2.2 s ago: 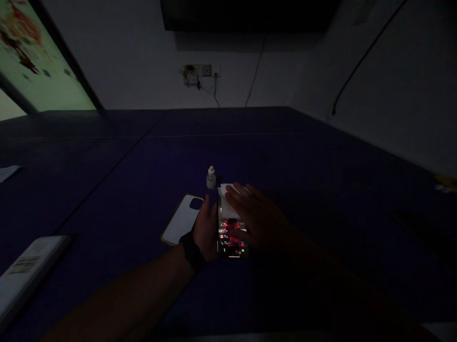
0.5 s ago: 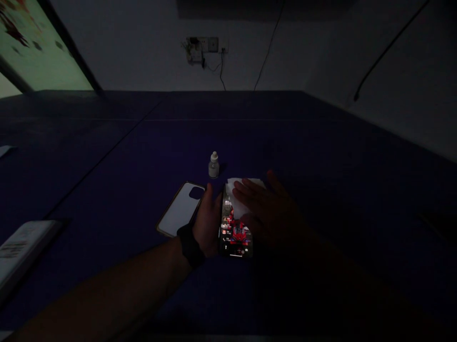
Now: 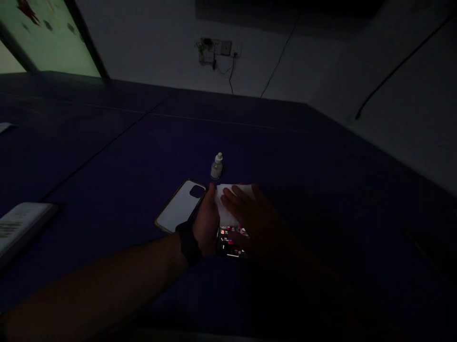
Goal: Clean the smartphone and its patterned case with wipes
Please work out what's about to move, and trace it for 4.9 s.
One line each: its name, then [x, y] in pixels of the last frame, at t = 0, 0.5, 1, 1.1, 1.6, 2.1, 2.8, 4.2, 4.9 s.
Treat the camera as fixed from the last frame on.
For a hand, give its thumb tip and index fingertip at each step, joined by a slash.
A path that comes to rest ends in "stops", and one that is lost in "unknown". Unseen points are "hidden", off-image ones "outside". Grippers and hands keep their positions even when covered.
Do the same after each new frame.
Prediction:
blue-gray smartphone: [234, 223] [234, 220] [232, 218] [232, 218] [231, 218] [232, 217] [232, 217] [226, 209] [225, 209]
white wipe: [233, 203] [242, 198] [240, 197] [247, 194] [237, 200] [239, 196] [239, 195] [225, 227] [229, 217]
left hand: [216, 184]/[246, 185] [213, 182]/[244, 184] [212, 182]/[242, 183] [212, 182]/[241, 183] [212, 183]/[241, 184] [212, 183]/[242, 184] [213, 182]/[243, 184] [204, 180]/[231, 178] [203, 182]/[231, 177]
right hand: [227, 230]/[223, 199] [247, 214]/[233, 195] [245, 212]/[236, 192] [248, 209]/[239, 190] [241, 217]/[231, 199] [240, 217]/[230, 198] [237, 220]/[229, 195] [229, 263]/[214, 234] [230, 255]/[216, 224]

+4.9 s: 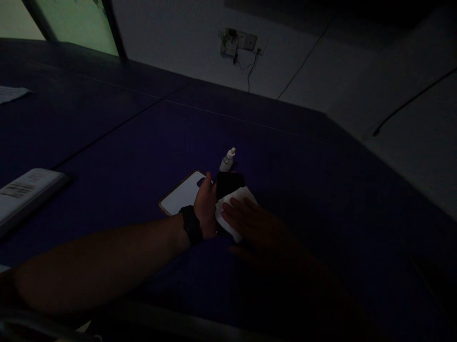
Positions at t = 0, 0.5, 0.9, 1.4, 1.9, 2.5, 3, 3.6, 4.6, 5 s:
white wipe: [235, 212] [234, 221] [228, 226] [245, 208] [240, 217] [242, 211] [239, 208] [238, 217] [236, 219] [234, 221]
left hand: [212, 174]/[241, 174] [212, 173]/[241, 173] [212, 174]/[240, 174] [212, 172]/[241, 174] [212, 172]/[239, 171] [213, 173]/[239, 172] [214, 175]/[247, 175] [213, 171]/[241, 173] [217, 174]/[256, 182] [217, 174]/[249, 182]
right hand: [231, 248]/[222, 217] [231, 258]/[220, 231] [228, 269]/[216, 234] [248, 234]/[233, 220] [244, 250]/[231, 231] [242, 243]/[226, 224] [236, 247]/[225, 212] [234, 258]/[227, 224] [231, 270]/[222, 227] [227, 266]/[220, 223]

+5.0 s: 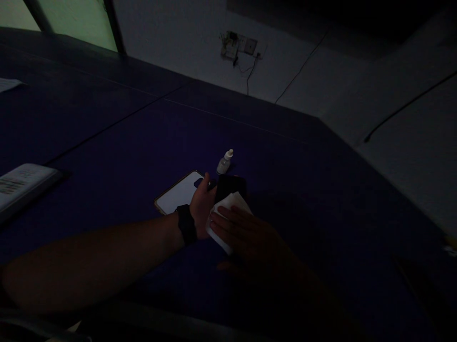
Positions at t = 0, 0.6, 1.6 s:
right hand: [220, 265]/[215, 223] [226, 256]/[216, 227] [229, 255]/[220, 221]

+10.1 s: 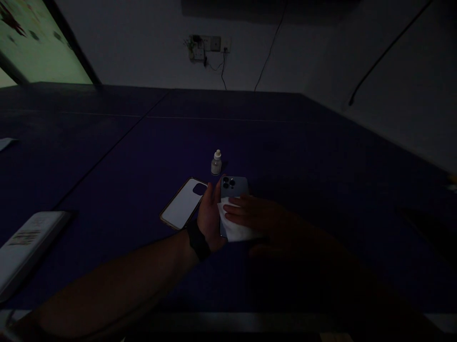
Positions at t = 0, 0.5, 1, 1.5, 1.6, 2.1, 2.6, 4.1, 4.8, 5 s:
blue-gray smartphone: [234, 206] [235, 206] [236, 208] [237, 206] [237, 206] [236, 208] [236, 206] [238, 208] [239, 211] [241, 214]
white wipe: [237, 219] [242, 204] [237, 222] [238, 217] [242, 203] [239, 211] [241, 208] [238, 207] [240, 197] [246, 186]
left hand: [213, 183]/[231, 178] [213, 182]/[230, 177] [214, 182]/[232, 178] [214, 183]/[232, 178] [214, 183]/[232, 177] [214, 183]/[232, 177] [214, 183]/[232, 177] [209, 184]/[234, 179] [212, 183]/[236, 177] [217, 182]/[244, 179]
right hand: [244, 249]/[226, 208] [242, 222]/[225, 209] [239, 232]/[222, 220] [239, 228]/[222, 215] [241, 218]/[225, 206] [242, 221]/[226, 211] [243, 221]/[227, 210] [237, 244]/[224, 212] [240, 229]/[228, 201] [242, 219]/[235, 189]

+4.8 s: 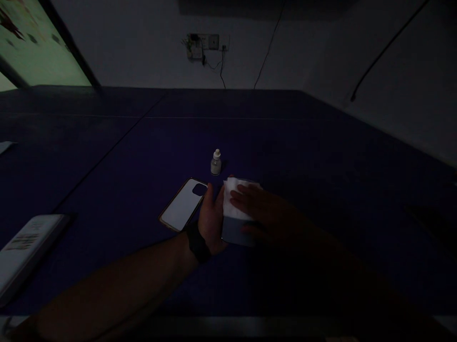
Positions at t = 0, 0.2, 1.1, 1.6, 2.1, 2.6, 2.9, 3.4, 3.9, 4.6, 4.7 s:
white wipe: [241, 199] [246, 187] [249, 187] [245, 194] [248, 185] [250, 189] [252, 187] [253, 183] [243, 191] [243, 195] [250, 194]
left hand: [212, 184]/[236, 178] [217, 183]/[245, 180] [219, 182]/[247, 180] [217, 183]/[244, 179] [216, 183]/[240, 177] [218, 183]/[242, 178] [216, 183]/[239, 177] [214, 184]/[234, 176] stops
right hand: [240, 231]/[229, 203] [243, 221]/[235, 190] [245, 215]/[236, 189] [244, 219]/[234, 192] [244, 214]/[237, 185] [243, 217]/[234, 189] [246, 209]/[237, 185] [250, 210]/[241, 188] [247, 215]/[238, 192] [246, 218]/[236, 199] [249, 215]/[237, 203]

